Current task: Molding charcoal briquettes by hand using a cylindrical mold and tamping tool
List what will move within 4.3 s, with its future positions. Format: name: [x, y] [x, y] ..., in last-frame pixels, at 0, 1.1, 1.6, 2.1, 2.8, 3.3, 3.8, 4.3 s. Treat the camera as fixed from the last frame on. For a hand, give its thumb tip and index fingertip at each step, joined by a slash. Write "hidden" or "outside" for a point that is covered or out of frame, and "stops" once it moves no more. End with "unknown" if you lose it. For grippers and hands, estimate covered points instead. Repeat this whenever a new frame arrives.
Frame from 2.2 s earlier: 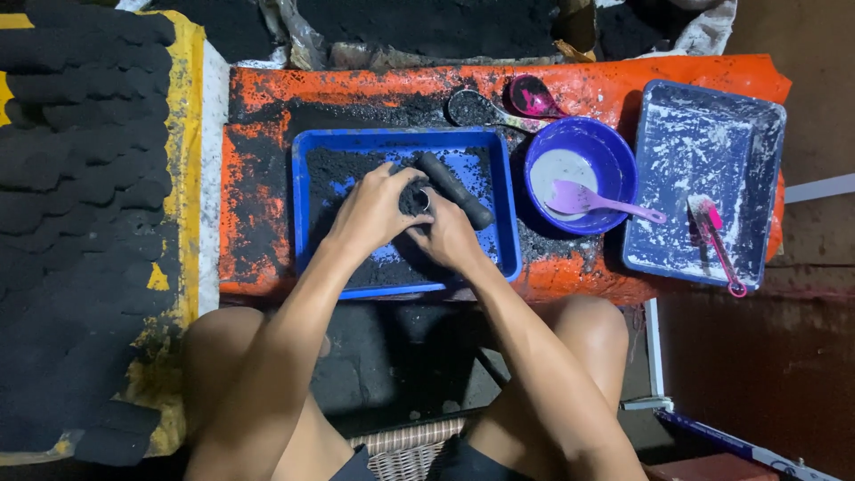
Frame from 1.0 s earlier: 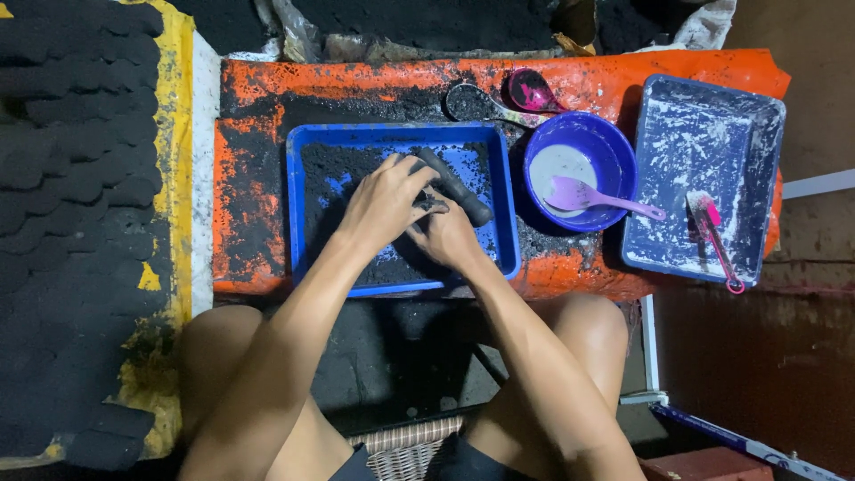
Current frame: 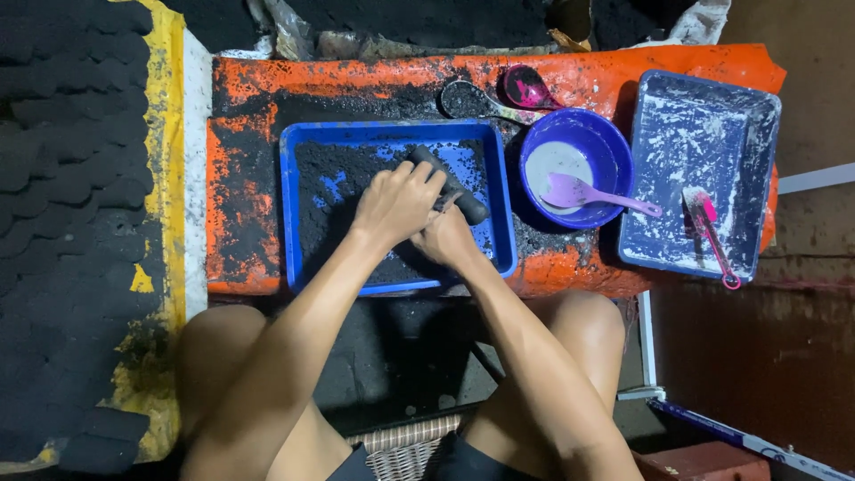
metal cylindrical mold: hidden [428, 196] [424, 197] [412, 202] [411, 201] [416, 203] [412, 203] [408, 204]
left hand: [436, 205]/[435, 183] [400, 239]/[381, 175] [386, 210]/[386, 191] [380, 182]/[367, 181] [415, 211]/[406, 183] [432, 208]/[420, 177] [429, 179]/[415, 170] [380, 202]/[376, 175]
right hand: [406, 228]/[423, 231] [404, 211]/[417, 187] [406, 220]/[420, 201] [396, 225]/[408, 206] [393, 223]/[405, 213] [389, 222]/[412, 215] [392, 226]/[408, 213] [394, 229]/[405, 205]

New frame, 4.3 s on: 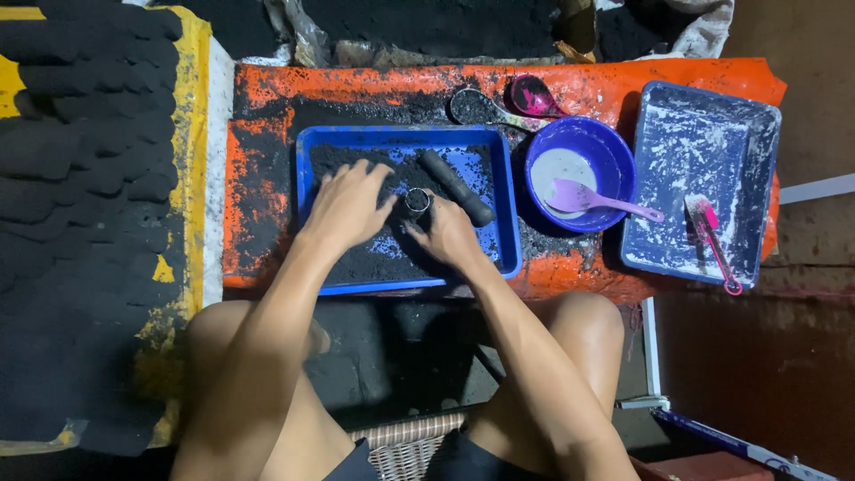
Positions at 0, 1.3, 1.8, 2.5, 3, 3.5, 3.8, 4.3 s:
left hand: [391, 200]/[388, 175] [413, 223]/[413, 183] [410, 219]/[412, 184] [410, 219]/[411, 185] [405, 219]/[408, 184] [394, 218]/[406, 185] [403, 218]/[409, 184] [407, 219]/[409, 186]
right hand: [404, 226]/[414, 204] [421, 244]/[419, 203] [418, 241]/[422, 196] [415, 239]/[422, 207] [406, 232]/[416, 196] [408, 228]/[426, 198] [409, 236]/[420, 205] [413, 220]/[417, 204]

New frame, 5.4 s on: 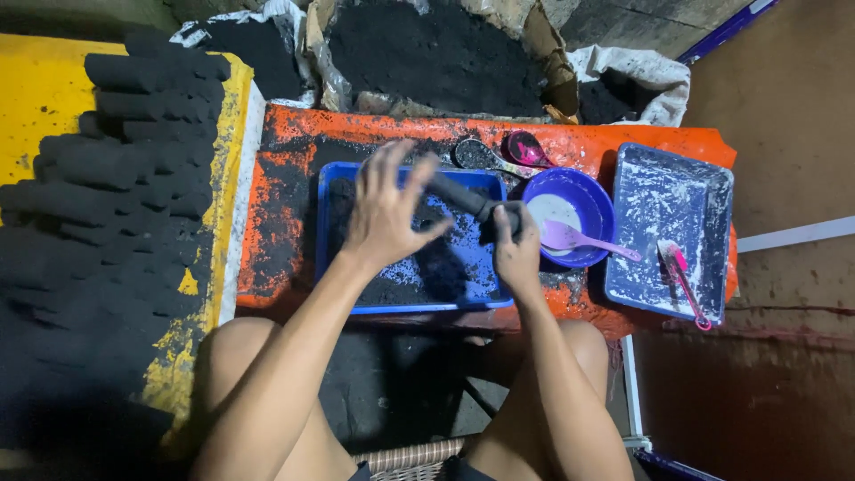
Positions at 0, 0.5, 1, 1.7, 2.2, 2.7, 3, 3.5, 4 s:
black tamping rod: [468, 199] [454, 210] [438, 189] [439, 194] [466, 177] [450, 185] [474, 167] [455, 179] [466, 173]
left hand: [460, 218]/[436, 154] [439, 201]/[448, 194] [401, 207]/[402, 178] [415, 210]/[425, 179] [409, 172]/[409, 166] [433, 177]/[441, 173] [407, 165]/[400, 159] [429, 173]/[430, 173] [437, 177]/[440, 152]
right hand: [495, 205]/[486, 212] [474, 199]/[463, 214] [468, 182]/[464, 183] [455, 175]/[452, 192] [521, 159]/[508, 176] [482, 162]/[473, 170] [528, 154]/[516, 162] [503, 157]/[493, 172] [514, 156]/[507, 167]

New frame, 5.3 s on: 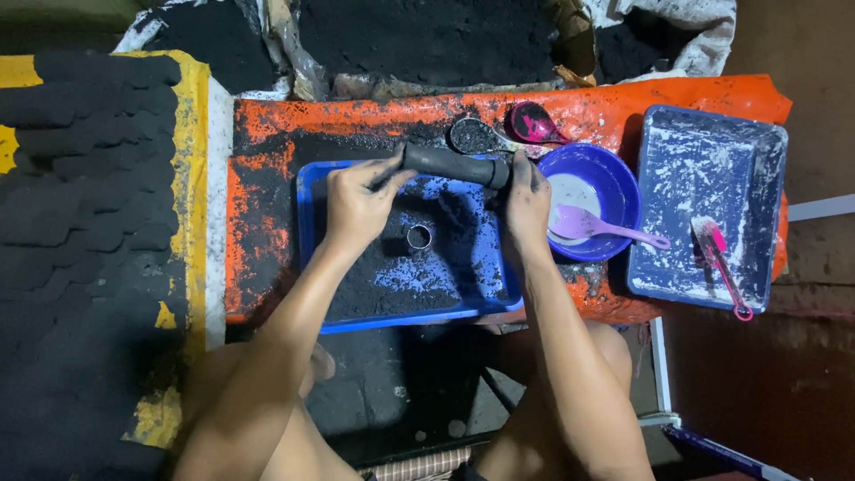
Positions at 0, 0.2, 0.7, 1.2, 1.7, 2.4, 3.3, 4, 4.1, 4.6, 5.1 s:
black tamping rod: [458, 167] [461, 165] [443, 176] [436, 180] [437, 178] [440, 189] [449, 228] [436, 224] stops
left hand: [411, 167]/[410, 157] [410, 166]/[410, 163] [416, 184]/[413, 165] [427, 193]/[409, 167] [380, 151]/[408, 161] [420, 208]/[425, 173] [415, 258]/[421, 225] [416, 259]/[413, 244] stops
right hand: [520, 155]/[503, 172] [522, 151]/[505, 166] [506, 152]/[492, 172] [505, 161]/[489, 180] [496, 161]/[476, 187] [473, 173]/[469, 174] [465, 201]/[474, 206] [428, 220]/[452, 199] [428, 222]/[453, 201] [423, 235]/[441, 200] [416, 238]/[436, 211]

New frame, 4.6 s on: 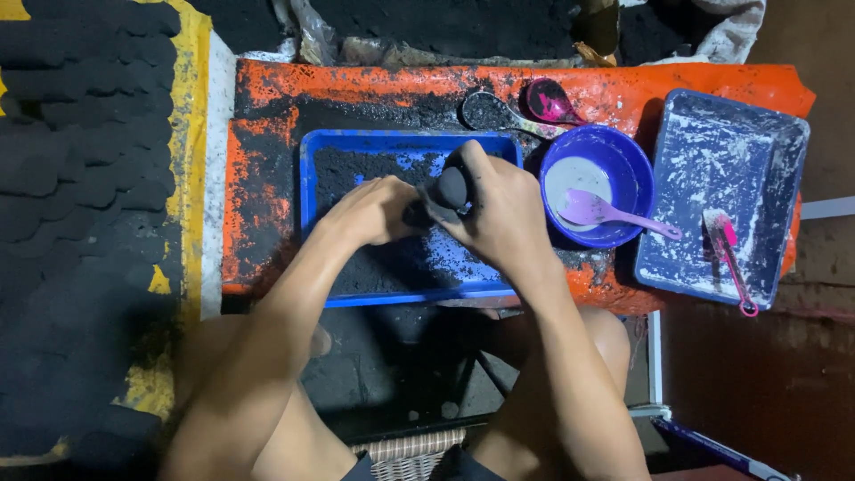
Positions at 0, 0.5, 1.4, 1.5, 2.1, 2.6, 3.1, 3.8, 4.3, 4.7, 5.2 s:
black tamping rod: [442, 196] [442, 199] [437, 204] [435, 202] [435, 205] [446, 220] [426, 221] stops
left hand: [425, 232]/[416, 222] [423, 234]/[415, 220] [420, 232]/[419, 226] [418, 229]/[418, 226] [431, 226]/[429, 224] [444, 230]/[441, 228] [429, 220]/[426, 240] [449, 227]/[442, 231] [443, 225]/[435, 232] [445, 227]/[436, 232] [450, 225]/[440, 232]
right hand: [434, 209]/[456, 172] [427, 211]/[449, 184] [431, 228]/[441, 191] [426, 226]/[438, 193] [424, 218]/[435, 199] [463, 241]/[446, 202] [448, 210]/[443, 219] [436, 209]/[436, 223] [445, 216]/[452, 216] [448, 211]/[454, 214] [449, 206]/[450, 205]

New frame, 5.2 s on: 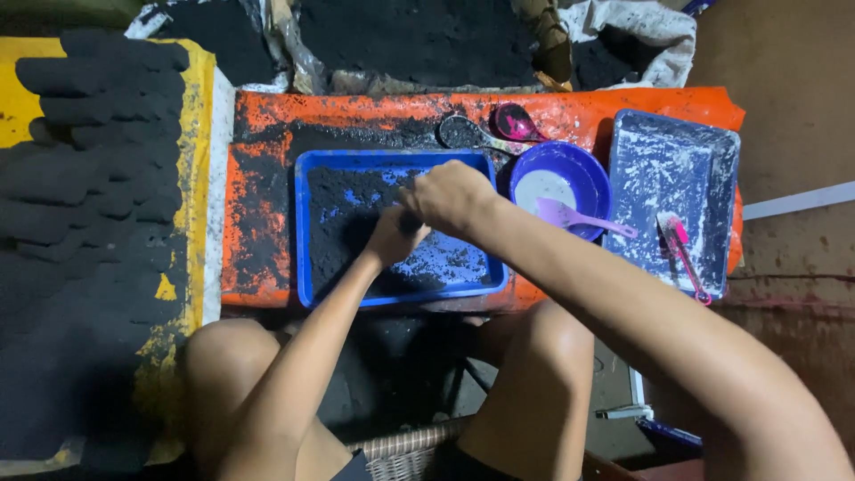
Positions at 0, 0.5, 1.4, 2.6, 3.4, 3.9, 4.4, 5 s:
left hand: [429, 230]/[421, 236] [432, 226]/[420, 232] [421, 229]/[412, 241] [422, 232]/[417, 242] [410, 236]/[417, 236] [409, 238]/[420, 233] [406, 239]/[414, 239] [422, 245]/[422, 235]

